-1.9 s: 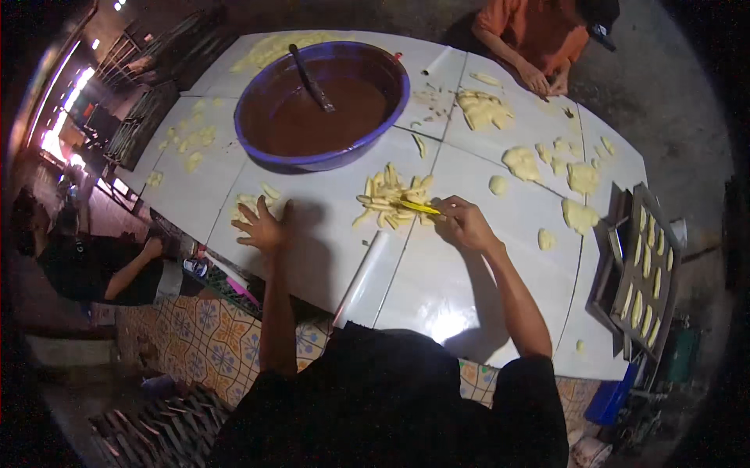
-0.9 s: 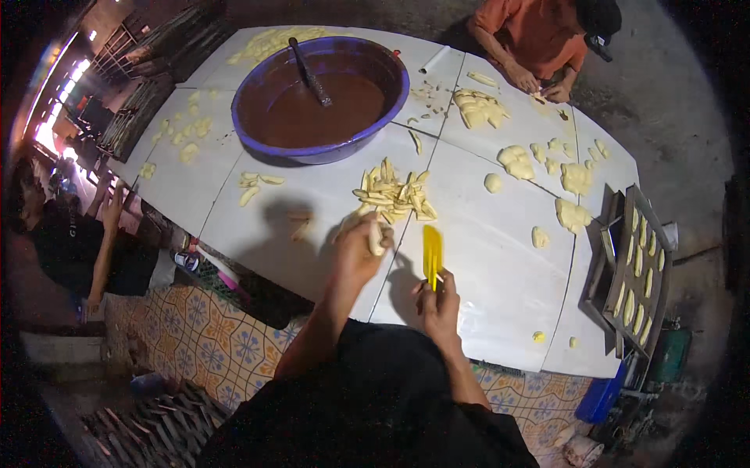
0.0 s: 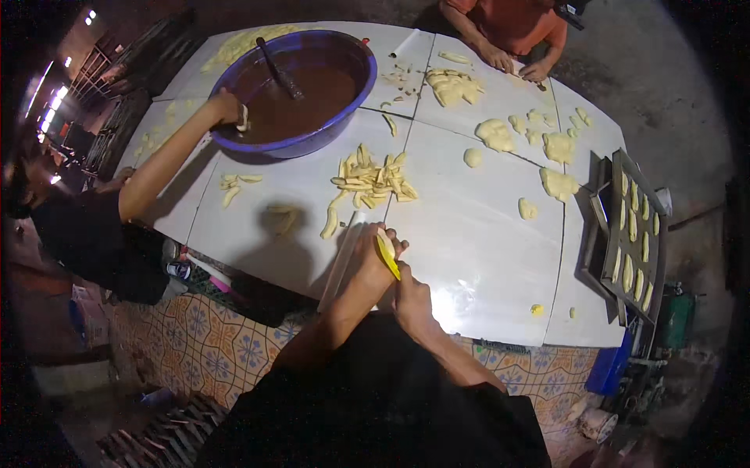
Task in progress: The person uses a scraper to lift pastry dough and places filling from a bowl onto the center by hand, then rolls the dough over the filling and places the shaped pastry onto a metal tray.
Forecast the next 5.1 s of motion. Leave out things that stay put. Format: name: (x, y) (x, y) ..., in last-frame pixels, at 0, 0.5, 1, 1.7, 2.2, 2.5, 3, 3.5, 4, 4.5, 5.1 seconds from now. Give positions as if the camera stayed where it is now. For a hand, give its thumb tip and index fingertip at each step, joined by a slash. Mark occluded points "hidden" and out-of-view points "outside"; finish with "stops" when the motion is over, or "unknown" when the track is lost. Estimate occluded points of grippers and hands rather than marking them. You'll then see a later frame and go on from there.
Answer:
yellow plastic scraper: (388, 256) (395, 252) (413, 249) (420, 266) (402, 270) (403, 268) (406, 260) (433, 246) (501, 258) (472, 283) (449, 269)
peeled banana: (384, 242) (395, 245) (409, 260) (397, 243) (397, 249) (402, 257) (407, 261) (404, 243) hidden hidden hidden
left hand: (374, 221)/(381, 225) (389, 227)/(394, 231) (408, 233)/(418, 239) (394, 222)/(400, 224) (398, 234)/(402, 235) (397, 237)/(401, 242) (400, 243)/(409, 246) (396, 225)/(403, 225) (458, 242)/(468, 223) (444, 244)/(453, 235) (448, 227)/(447, 216)
right hand: (396, 288)/(397, 263) (393, 281)/(401, 257) (395, 277)/(406, 255) (420, 282)/(423, 274) (410, 298)/(412, 276) (410, 295)/(413, 275) (406, 289)/(410, 276) (420, 265)/(420, 263) (482, 266)/(479, 269) (462, 290)/(458, 295) (439, 286)/(434, 281)

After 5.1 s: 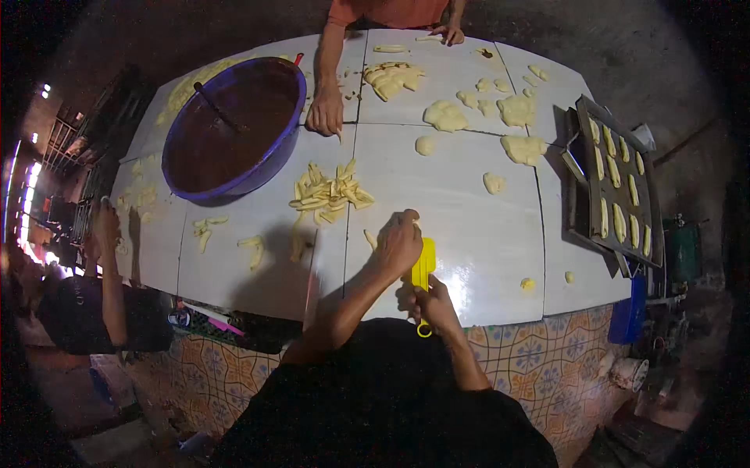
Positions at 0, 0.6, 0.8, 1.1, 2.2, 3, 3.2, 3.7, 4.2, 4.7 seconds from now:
yellow plastic scraper: (424, 264) (389, 266) (384, 269) (385, 274) (388, 279) (392, 269) (396, 263) (429, 247) (414, 236) (387, 243)
peeled banana: hidden (380, 244) (378, 248) (382, 253) (384, 265) (387, 271) (392, 274) (375, 247) (394, 242) (393, 243)
left hand: (416, 222)/(413, 212) (371, 225)/(373, 226) (364, 228)/(367, 225) (369, 234)/(374, 235) (383, 244)/(382, 253) (380, 248)/(391, 251) (381, 250)/(398, 252) (365, 226)/(358, 218) (390, 238)/(380, 218) (387, 258)/(386, 244)
right hand: (418, 283)/(412, 279) (395, 294)/(396, 265) (393, 295)/(392, 266) (398, 296)/(391, 265) (392, 299)/(390, 265) (390, 288)/(393, 264) (393, 290)/(396, 274) (421, 264)/(420, 254) (409, 254)/(405, 248) (395, 268)/(403, 258)

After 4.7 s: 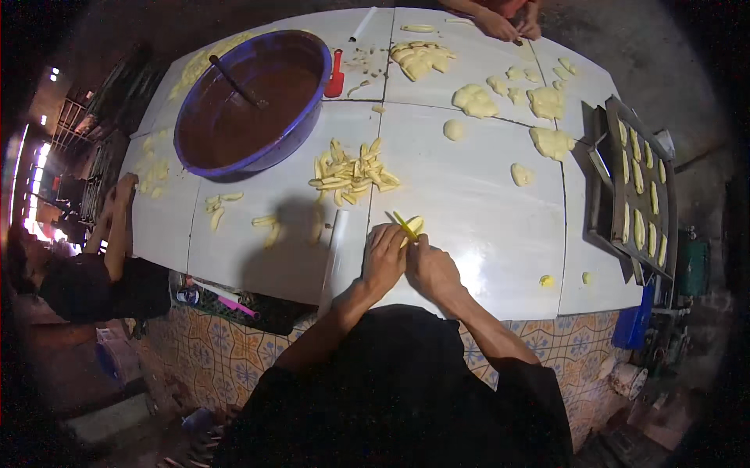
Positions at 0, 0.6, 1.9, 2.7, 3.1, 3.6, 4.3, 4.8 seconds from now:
yellow plastic scraper: (405, 228) (419, 254) (401, 243) (386, 249) (389, 245) (414, 229) (389, 255) (403, 269)
long curved peeled banana: (316, 220) (316, 220) hidden (376, 240) (389, 247) (390, 246) (387, 240) (390, 246)
left hand: (405, 244)/(405, 229) (392, 241)/(389, 231) (354, 191)/(364, 199) (363, 214)/(376, 224) (382, 227)/(391, 236) (384, 226)/(399, 227) (373, 221)/(378, 229) (385, 230)/(390, 234)
right hand: (413, 254)/(421, 244) (433, 274)/(432, 261) (400, 257)/(399, 245) (388, 280)/(397, 245) (387, 275)/(398, 235) (407, 253)/(409, 245) (404, 289)/(399, 260) (403, 282)/(402, 255)

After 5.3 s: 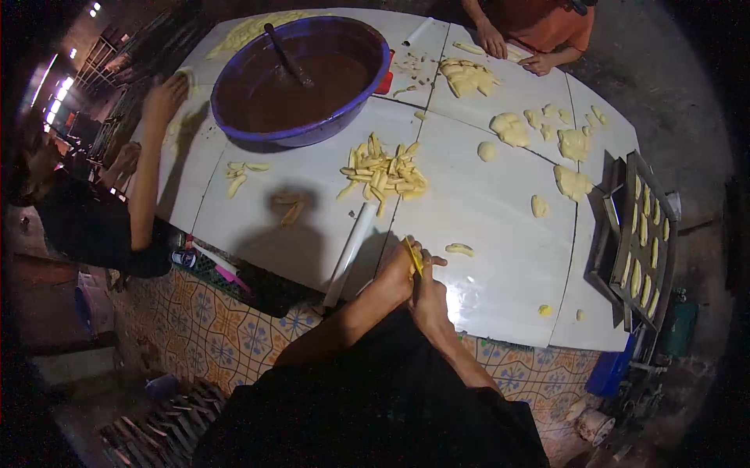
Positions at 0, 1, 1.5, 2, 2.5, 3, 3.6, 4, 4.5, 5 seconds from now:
yellow plastic scraper: (414, 257) (451, 221) (509, 264) (478, 265) (421, 260) (422, 266) (420, 260) (430, 256) (428, 255) (402, 171)
long curved peeled banana: (414, 254) (382, 173) hidden hidden hidden hidden hidden hidden hidden hidden
left hand: (413, 235)/(415, 245) (372, 154)/(391, 155) (462, 254)/(463, 236) (450, 226)/(455, 223) (411, 219)/(415, 228) (417, 221)/(419, 234) (420, 225)/(424, 239) (432, 228)/(436, 245) (428, 237)/(432, 249) (363, 172)/(354, 155)
right hand: (413, 285)/(425, 250) (431, 240)/(429, 236) (488, 269)/(486, 268) (468, 277)/(456, 279) (423, 291)/(430, 273) (422, 290)/(427, 273) (417, 289)/(427, 267) (426, 283)/(442, 251) (419, 279)/(430, 253) (389, 196)/(390, 186)

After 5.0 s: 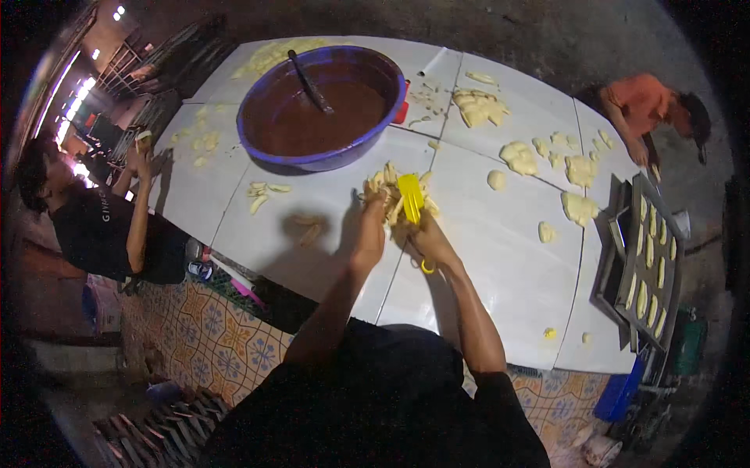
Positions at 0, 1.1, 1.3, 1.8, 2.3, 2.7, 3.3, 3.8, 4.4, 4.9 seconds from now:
yellow plastic scraper: (411, 199) (412, 260) (411, 266) (407, 269) (424, 265) (452, 260) (439, 273) (414, 279) (417, 280) (416, 270)
short peeled banana: (306, 221) (393, 245) (405, 250) (407, 261) (418, 271) (410, 269) (409, 264) (409, 265) (418, 279) (406, 274)
left hand: (374, 199)/(366, 183) (388, 224)/(394, 227) (400, 231)/(404, 238) (399, 241)/(403, 246) (418, 249)/(424, 258) (414, 250)/(417, 249) (414, 245)/(412, 252) (399, 247)/(404, 252) (421, 260)/(417, 268) (394, 241)/(428, 259)
right hand: (399, 222)/(400, 213) (417, 280)/(419, 271) (417, 294)/(420, 270) (402, 297)/(418, 260) (406, 289)/(423, 262) (433, 275)/(436, 264) (433, 286)/(437, 280) (419, 310)/(422, 287) (417, 307)/(429, 272) (406, 297)/(411, 280)

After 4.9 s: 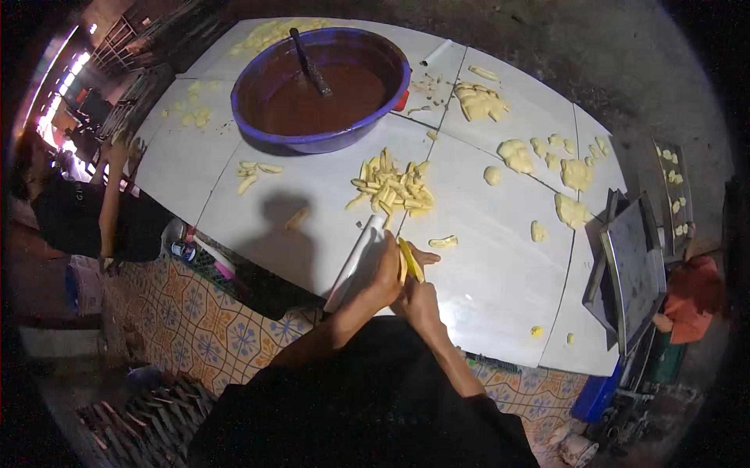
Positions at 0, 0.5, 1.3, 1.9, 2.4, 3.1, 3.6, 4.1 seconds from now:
yellow plastic scraper: (411, 261) (411, 185) (492, 271) (417, 267) (424, 267) (410, 209) (423, 174) (411, 257)
short peeled banana: (296, 218) (296, 218) (296, 218) (296, 218) (296, 218) (296, 218) (296, 214) (405, 234)
left hand: (392, 230)/(426, 251) (330, 202)/(327, 195) (452, 238)/(450, 239) (412, 228)/(415, 237) (425, 241)/(424, 252) (365, 193)/(383, 186) (310, 215)/(298, 204) (401, 208)/(408, 215)
right hand: (399, 288)/(405, 270) (407, 198)/(409, 189) (474, 280)/(475, 271) (419, 294)/(426, 269) (414, 295)/(433, 263) (405, 237)/(405, 231) (425, 189)/(427, 168) (418, 276)/(422, 261)

